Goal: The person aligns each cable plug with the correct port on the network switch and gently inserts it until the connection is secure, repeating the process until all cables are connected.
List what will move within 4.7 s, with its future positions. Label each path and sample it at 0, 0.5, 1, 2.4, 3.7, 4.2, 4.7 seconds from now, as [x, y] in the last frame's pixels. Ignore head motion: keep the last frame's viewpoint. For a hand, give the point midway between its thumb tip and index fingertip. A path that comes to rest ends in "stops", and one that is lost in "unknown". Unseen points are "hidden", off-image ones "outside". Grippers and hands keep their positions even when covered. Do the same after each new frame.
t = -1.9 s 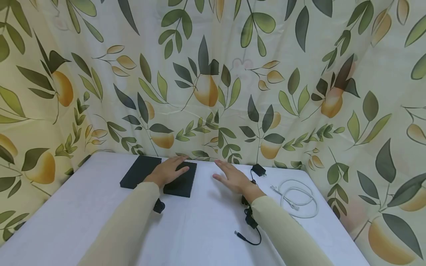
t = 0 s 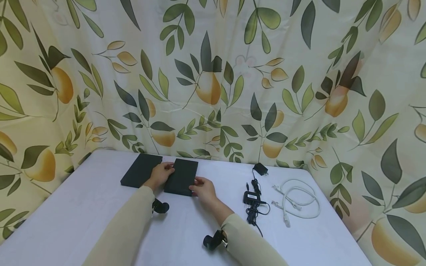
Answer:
black network switch: [181, 177] [182, 178] [183, 180] [188, 194] [191, 205] stops
left hand: [181, 166] [181, 167] [182, 170] [186, 183] [188, 192] [188, 193] [186, 201]
right hand: [199, 182] [200, 183] [202, 186] [208, 202] [215, 206] [214, 195] [214, 195]

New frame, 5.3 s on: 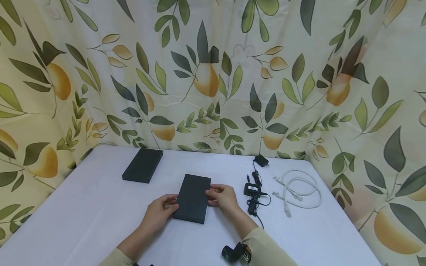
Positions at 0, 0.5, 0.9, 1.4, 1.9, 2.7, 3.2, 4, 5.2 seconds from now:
black network switch: [192, 198] [195, 199] [195, 199] [196, 199] [195, 199] [196, 195] [195, 195] [201, 192] [205, 185]
left hand: [186, 202] [188, 200] [185, 205] [185, 205] [183, 200] [181, 185] [181, 194] [189, 186] [194, 181]
right hand: [216, 189] [223, 187] [219, 179] [218, 180] [221, 184] [225, 193] [224, 189] [230, 196] [234, 190]

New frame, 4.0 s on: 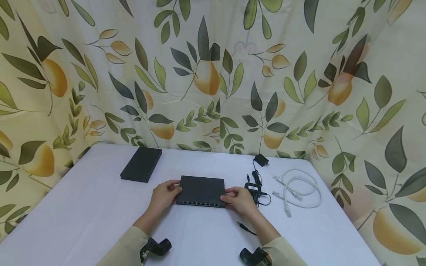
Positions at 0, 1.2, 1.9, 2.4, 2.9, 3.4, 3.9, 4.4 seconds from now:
right hand: [230, 195] [234, 190] [247, 220] [248, 225] [245, 221] [238, 217] [235, 217] [234, 214]

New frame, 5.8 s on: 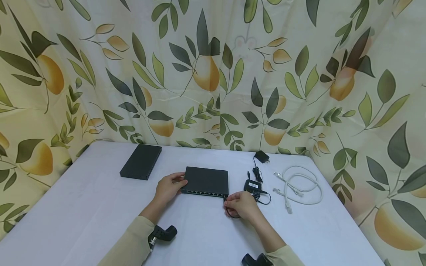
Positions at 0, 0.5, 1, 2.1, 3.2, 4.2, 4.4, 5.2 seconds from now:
right hand: [232, 203] [234, 201] [233, 200] [234, 198] [249, 186] [270, 189] [269, 190] [265, 187]

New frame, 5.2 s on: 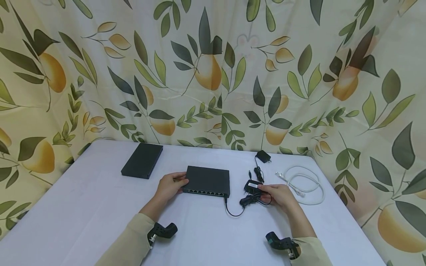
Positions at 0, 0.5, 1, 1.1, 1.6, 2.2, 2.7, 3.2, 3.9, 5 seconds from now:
black power adapter with white label and cable: [254, 188] [247, 182] [240, 171] [238, 170] [227, 161] [208, 152] [200, 157] [194, 165] [191, 170] [191, 170]
right hand: [267, 187] [260, 181] [254, 170] [252, 168] [242, 159] [224, 151] [214, 157] [211, 162] [208, 167] [232, 177]

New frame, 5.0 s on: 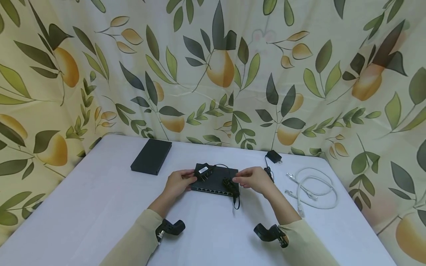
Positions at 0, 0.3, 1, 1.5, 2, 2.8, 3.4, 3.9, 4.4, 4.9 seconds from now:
right hand: [242, 177] [241, 186] [241, 182] [243, 176] [240, 175] [237, 176] [238, 175] [241, 174] [253, 173] [273, 172]

